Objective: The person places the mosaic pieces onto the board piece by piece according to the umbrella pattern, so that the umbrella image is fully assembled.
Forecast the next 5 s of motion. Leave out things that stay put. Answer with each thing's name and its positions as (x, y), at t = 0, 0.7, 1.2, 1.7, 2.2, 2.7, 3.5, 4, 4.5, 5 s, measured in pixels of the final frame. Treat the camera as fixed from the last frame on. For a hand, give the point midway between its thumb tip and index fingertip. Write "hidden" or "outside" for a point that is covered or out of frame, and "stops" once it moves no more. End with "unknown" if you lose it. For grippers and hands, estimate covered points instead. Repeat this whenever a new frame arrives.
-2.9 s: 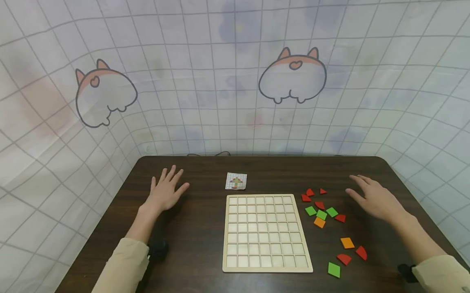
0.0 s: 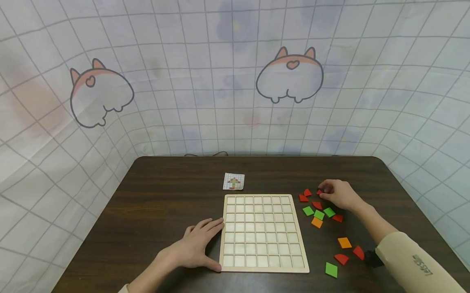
small red triangle tile: (319, 192) (319, 192) (318, 191) (307, 191) (287, 197) (273, 201) (259, 207) stops
right hand: (314, 191) (315, 191) (314, 191) (302, 192) (285, 195) (272, 200) (259, 206) (258, 206) (259, 206) (267, 203)

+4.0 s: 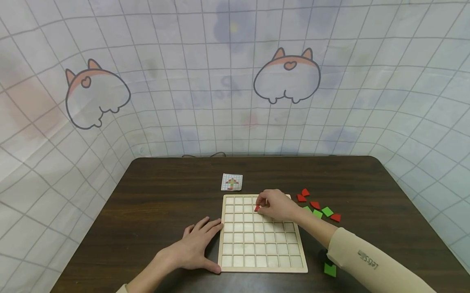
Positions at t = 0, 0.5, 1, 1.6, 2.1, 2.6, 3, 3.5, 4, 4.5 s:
right hand: (256, 206) (257, 206) (265, 204) (257, 205) (256, 206) (267, 201) (282, 195) (298, 188) (302, 189) (302, 191)

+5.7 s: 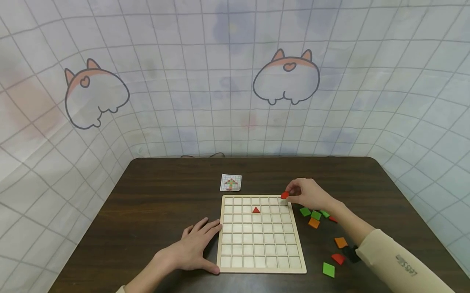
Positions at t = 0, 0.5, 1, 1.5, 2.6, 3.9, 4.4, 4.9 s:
red quarter-circle tile: (285, 195) (268, 204) (255, 212) (248, 216) stops
right hand: (284, 195) (268, 203) (256, 210) (250, 214) (246, 216) (292, 209) (310, 205) (321, 208)

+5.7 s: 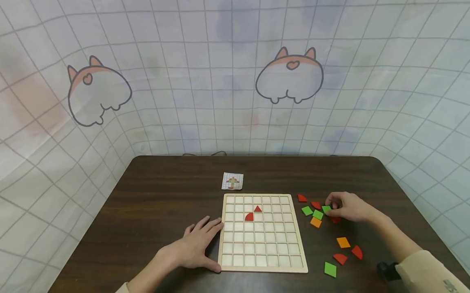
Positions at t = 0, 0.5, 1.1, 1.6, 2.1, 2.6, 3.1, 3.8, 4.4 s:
green square tile: (327, 210) (327, 208) (327, 208) (326, 202) (312, 198) (298, 199) (285, 202) (268, 210) (261, 215)
right hand: (321, 207) (322, 205) (324, 206) (323, 201) (310, 197) (297, 197) (285, 201) (268, 208) (261, 213)

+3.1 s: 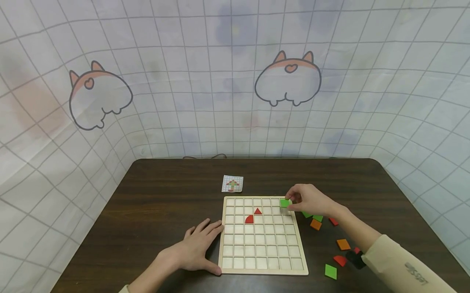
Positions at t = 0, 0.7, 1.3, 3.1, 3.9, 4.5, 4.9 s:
green square tile: (285, 203) (268, 212) (261, 217) stops
right hand: (284, 203) (268, 210) (261, 215) (258, 215) (272, 212) (298, 201) (300, 198)

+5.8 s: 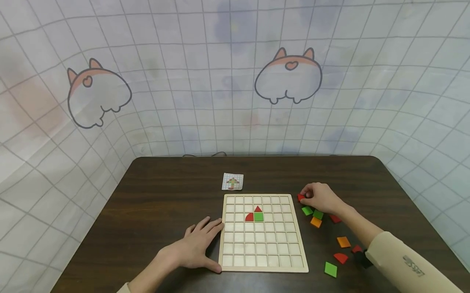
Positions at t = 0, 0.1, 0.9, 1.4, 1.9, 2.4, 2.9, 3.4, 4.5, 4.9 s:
red quarter-circle tile: (301, 198) (301, 196) (282, 204) (273, 211) (268, 216) stops
right hand: (297, 197) (296, 196) (279, 203) (271, 210) (267, 214) (266, 215) (267, 215) (283, 206) (310, 198) (314, 202)

